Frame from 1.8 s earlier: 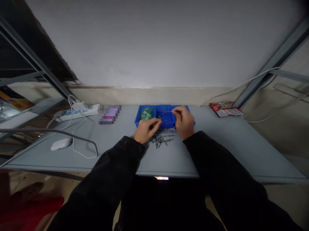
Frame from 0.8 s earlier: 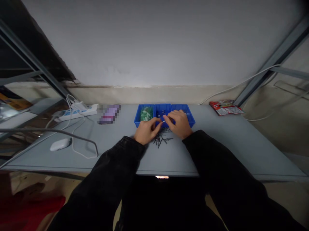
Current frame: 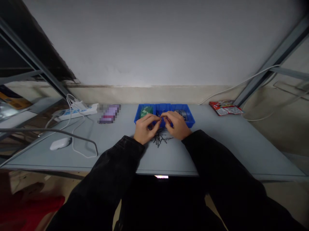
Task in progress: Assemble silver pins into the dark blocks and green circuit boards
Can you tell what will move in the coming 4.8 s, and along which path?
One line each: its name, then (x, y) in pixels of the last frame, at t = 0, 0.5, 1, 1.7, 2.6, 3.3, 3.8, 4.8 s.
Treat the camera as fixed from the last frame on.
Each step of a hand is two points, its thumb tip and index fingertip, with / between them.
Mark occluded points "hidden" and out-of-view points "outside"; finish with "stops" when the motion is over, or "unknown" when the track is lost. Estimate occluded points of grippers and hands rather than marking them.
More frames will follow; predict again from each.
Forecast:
right hand: (165, 120)/(161, 119) (163, 119)/(160, 120) (163, 118)/(163, 123) stops

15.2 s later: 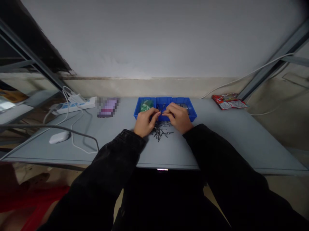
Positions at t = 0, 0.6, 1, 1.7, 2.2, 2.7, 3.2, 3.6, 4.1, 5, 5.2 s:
left hand: (160, 113)/(160, 115) (160, 113)/(160, 115) (160, 115)/(160, 116) (160, 124)/(161, 125) (161, 116)/(161, 115) (162, 116)/(162, 113) (161, 116)/(161, 115) (161, 116)/(160, 114) (161, 115)/(162, 115) (162, 117)/(163, 118) (163, 116)/(164, 117)
right hand: (164, 112)/(167, 117) (166, 108)/(167, 114) (172, 104)/(170, 103) (168, 108)/(166, 109) (164, 111)/(165, 115) (162, 112)/(167, 117) (164, 112)/(163, 115) (163, 115)/(162, 116) (164, 112)/(164, 115) (163, 111)/(166, 117) (163, 110)/(169, 118)

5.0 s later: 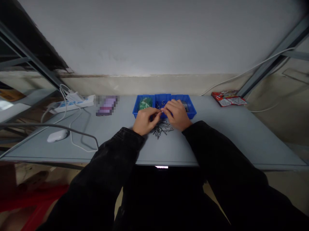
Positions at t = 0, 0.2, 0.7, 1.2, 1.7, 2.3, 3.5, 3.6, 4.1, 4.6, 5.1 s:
thin silver pin: (162, 111) (162, 111) (162, 108) (177, 93) hidden hidden hidden hidden hidden hidden hidden
left hand: (161, 114)/(162, 115) (161, 114)/(163, 114) (159, 109)/(160, 110) (161, 116)/(162, 117) (160, 122)/(162, 123) (161, 114)/(161, 113) (160, 112)/(159, 112) stops
right hand: (162, 108)/(165, 114) (162, 107)/(168, 115) (165, 104)/(167, 110) (177, 95)/(174, 94) (168, 104)/(166, 106) (162, 109)/(167, 115) (164, 108)/(163, 110) (164, 108)/(162, 110) (164, 108)/(162, 112) stops

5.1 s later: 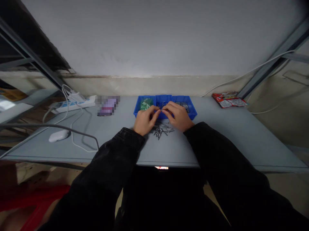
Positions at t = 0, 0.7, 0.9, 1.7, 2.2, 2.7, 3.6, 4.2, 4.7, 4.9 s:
thin silver pin: (161, 110) (161, 110) (161, 110) (163, 109) (162, 110) (162, 109) (160, 110) (161, 110) (175, 96) hidden
left hand: (160, 112)/(160, 112) (160, 112)/(160, 112) (160, 112)/(160, 112) (160, 112)/(159, 113) (160, 111)/(159, 112) (160, 111)/(159, 112) (160, 112)/(160, 113) (161, 112)/(160, 113) (164, 119)/(164, 120) (166, 123)/(165, 124)
right hand: (164, 111)/(162, 113) (163, 111)/(162, 114) (164, 111)/(162, 113) (166, 108)/(164, 111) (165, 110)/(163, 111) (164, 110)/(162, 110) (163, 110)/(162, 112) (164, 110)/(163, 113) (176, 98)/(172, 95) (171, 101)/(168, 101)

